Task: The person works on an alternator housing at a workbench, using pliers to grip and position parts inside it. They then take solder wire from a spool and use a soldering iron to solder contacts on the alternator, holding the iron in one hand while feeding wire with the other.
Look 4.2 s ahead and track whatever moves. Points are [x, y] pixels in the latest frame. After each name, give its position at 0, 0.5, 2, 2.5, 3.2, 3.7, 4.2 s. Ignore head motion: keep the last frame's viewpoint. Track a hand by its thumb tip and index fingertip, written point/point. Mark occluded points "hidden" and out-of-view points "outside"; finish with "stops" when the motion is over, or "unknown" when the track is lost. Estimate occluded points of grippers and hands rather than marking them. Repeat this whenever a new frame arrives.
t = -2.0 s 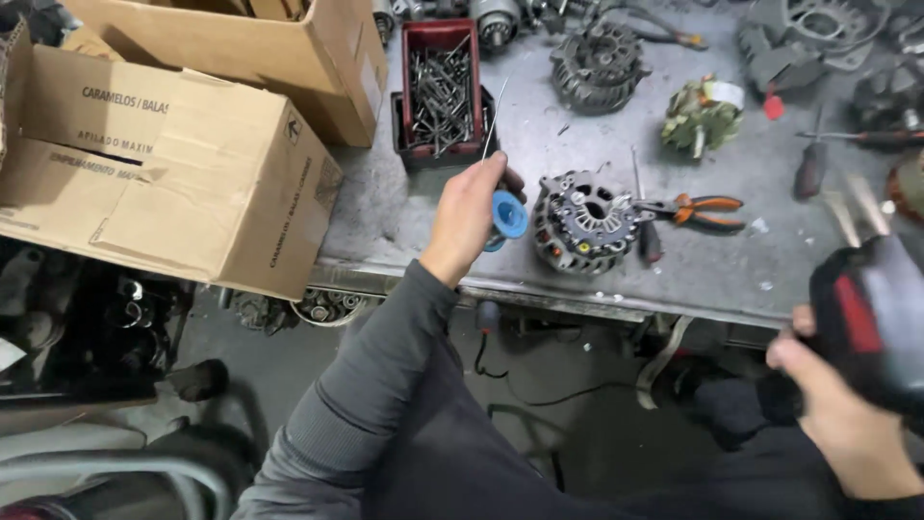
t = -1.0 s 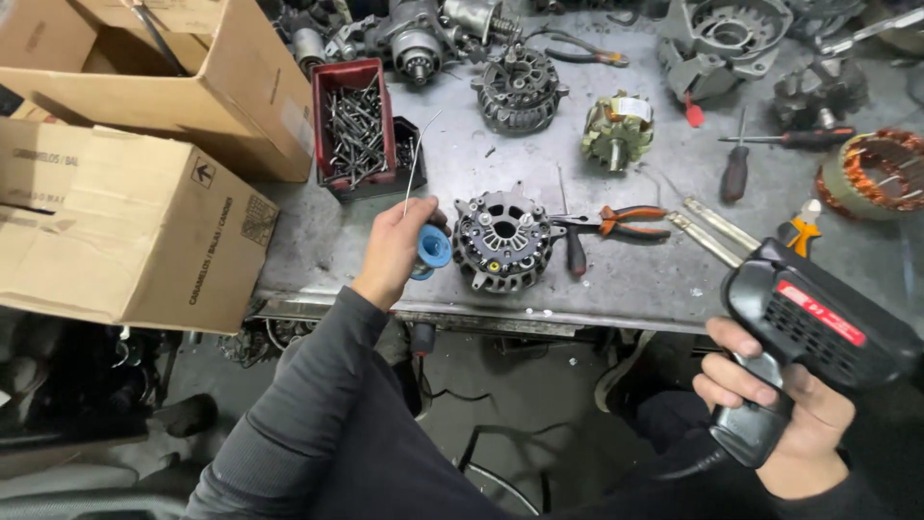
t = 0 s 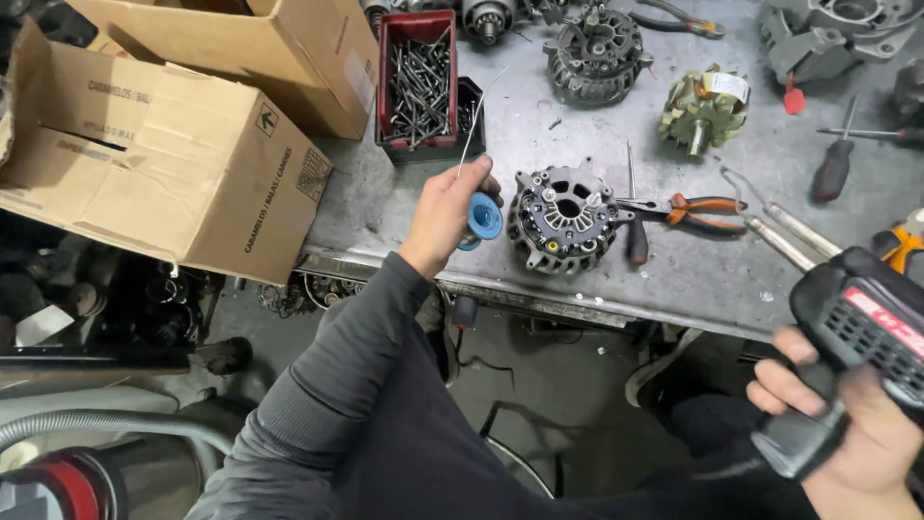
black soldering gun: [862, 329] [861, 329] [849, 330] [838, 322] [878, 341] [905, 336] hidden
left hand: [483, 164]/[494, 194] [483, 162]/[496, 194] [488, 377]/[477, 368] [482, 363]/[471, 349] [483, 370]/[471, 352] [504, 371]/[481, 349] [512, 366]/[489, 341]
right hand: [822, 363]/[801, 324] [786, 370]/[797, 334] [866, 352]/[852, 373] [860, 368]/[842, 368] [790, 359]/[805, 342] [857, 368]/[858, 345] unknown

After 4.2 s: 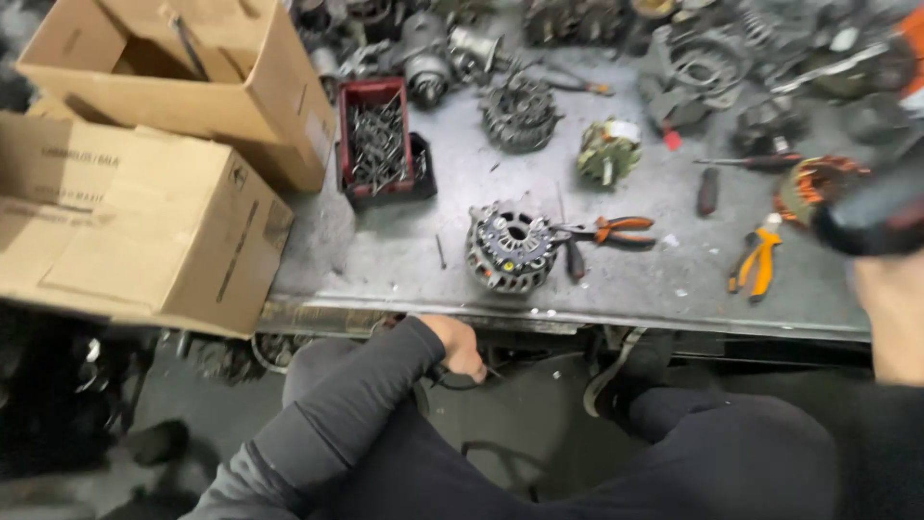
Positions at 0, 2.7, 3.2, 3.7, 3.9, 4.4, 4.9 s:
black soldering gun: hidden outside [902, 280] [829, 282] [774, 295] [740, 320] [740, 311]
blue solder wire spool: hidden [436, 356] [447, 345] [473, 287] [468, 281] stops
left hand: [473, 386]/[449, 369] [484, 350]/[475, 332] [492, 331]/[479, 321] [483, 250]/[488, 264] [474, 245]/[484, 251] [468, 234]/[485, 238] [466, 234]/[483, 243]

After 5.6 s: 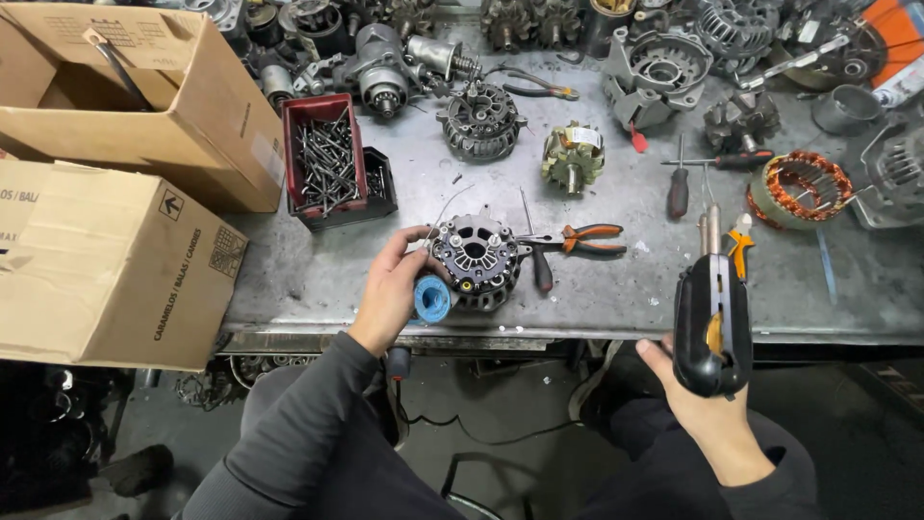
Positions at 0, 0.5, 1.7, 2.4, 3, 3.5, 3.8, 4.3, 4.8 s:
black soldering gun: [712, 321] [679, 335] [682, 337] [721, 332] [711, 334] [704, 341] [698, 337] [682, 335] [671, 333]
alternator housing with rectifier and yellow cap: [474, 260] [474, 262] [460, 240] stops
left hand: [421, 250]/[435, 232] [441, 266]/[453, 251] [426, 296]/[422, 293] [433, 255]/[452, 261] [430, 255]/[451, 260] [430, 254]/[449, 260] [420, 249]/[434, 252] [344, 262]/[341, 267] [363, 269]/[336, 247]
right hand: [643, 348]/[665, 343] [621, 373]/[635, 363] [631, 383]/[627, 347] [684, 401]/[652, 355] [676, 403]/[644, 357] [666, 412]/[639, 365] [660, 409]/[624, 354] [656, 401]/[624, 352] [635, 395]/[614, 349]

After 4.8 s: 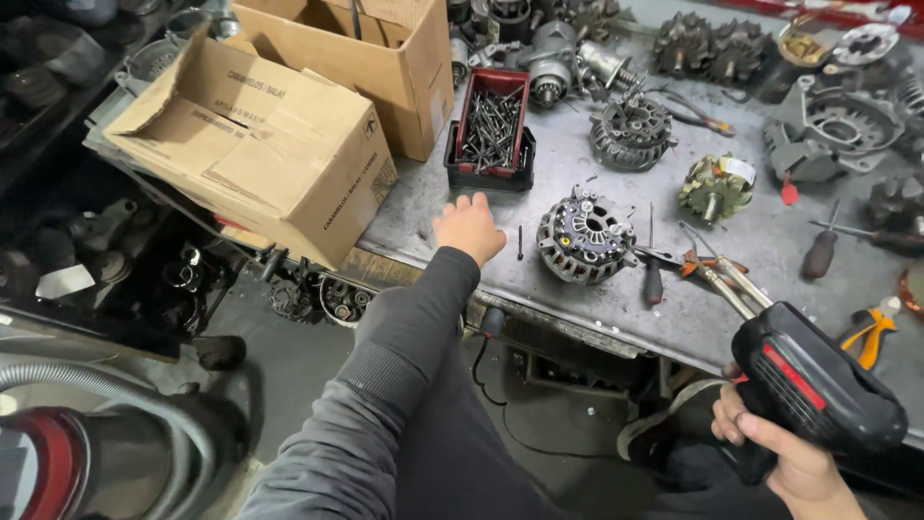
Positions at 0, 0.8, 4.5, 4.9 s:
black soldering gun: [806, 376] [809, 376] [852, 358] [813, 367]
left hand: [495, 235]/[478, 210] [546, 251]/[533, 249] unknown
right hand: [746, 424]/[731, 376] [758, 424]/[735, 380] [778, 361]/[791, 345] [727, 374]/[746, 372]

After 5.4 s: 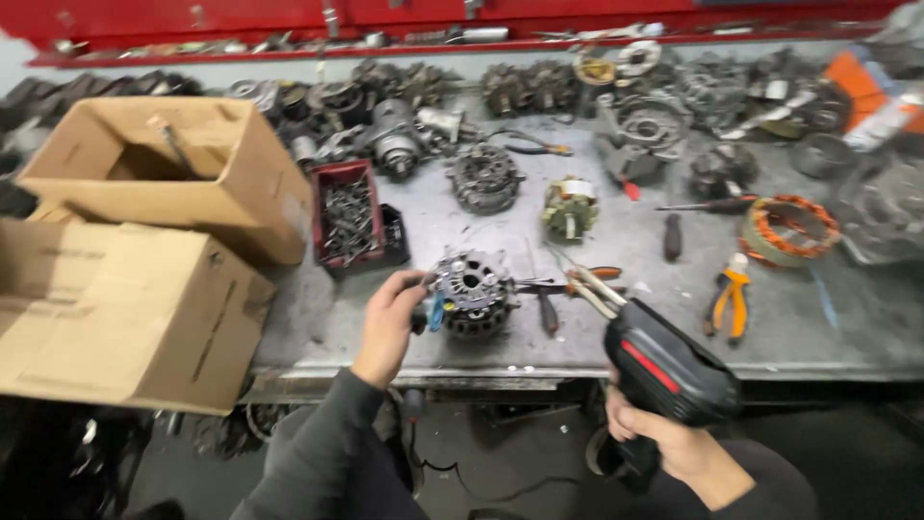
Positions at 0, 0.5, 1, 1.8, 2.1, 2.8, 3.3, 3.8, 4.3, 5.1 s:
black soldering gun: [664, 364] [687, 368] [677, 390] [690, 361] [684, 376] [680, 355] [732, 288] [680, 274] [717, 324] [686, 352]
blue solder wire spool: [432, 312] [429, 316] [429, 315] [416, 319] [418, 335] [418, 330] [421, 331] [425, 330] [430, 334] [442, 339]
left hand: [418, 289]/[430, 280] [421, 293]/[434, 286] [421, 292]/[436, 287] [400, 291]/[413, 299] [417, 292]/[424, 311] [420, 285]/[426, 309] [426, 286]/[428, 311] [436, 290]/[428, 313] [436, 289]/[430, 315] [428, 291]/[425, 290]
right hand: [621, 417]/[612, 376] [677, 432]/[643, 403] [618, 421]/[632, 404] [631, 401]/[643, 383] [620, 418]/[630, 399] [658, 396]/[638, 383] [674, 318]/[688, 292] [657, 297]/[724, 241] [726, 352]/[689, 329] [689, 390]/[650, 359]

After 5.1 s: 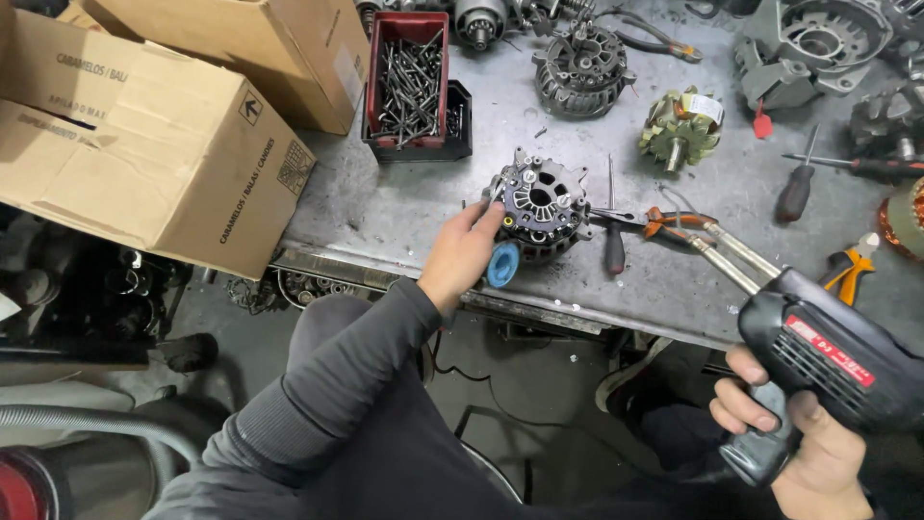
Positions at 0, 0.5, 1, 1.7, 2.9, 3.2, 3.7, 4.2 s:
black soldering gun: [823, 354] [775, 339] [676, 348] [724, 330] [714, 357] [777, 343] [801, 318] [785, 334]
blue solder wire spool: [501, 264] [503, 255] [500, 264] [498, 263] [488, 260] [488, 260] [482, 260] [447, 238]
alternator housing with rectifier and yellow cap: [537, 208] [549, 187] stops
left hand: [497, 207]/[491, 202] [507, 194]/[508, 221] [517, 211]/[512, 239] [515, 210]/[513, 235] [512, 211]/[496, 234] [512, 213]/[492, 237] [506, 211]/[491, 232] [461, 186]/[454, 214]
right hand: [815, 402]/[761, 347] [746, 350]/[866, 317] [672, 380]/[736, 309] [671, 358]/[718, 308] [663, 385]/[740, 309] [731, 375]/[706, 321] [745, 341]/[744, 306] [795, 397]/[727, 347]

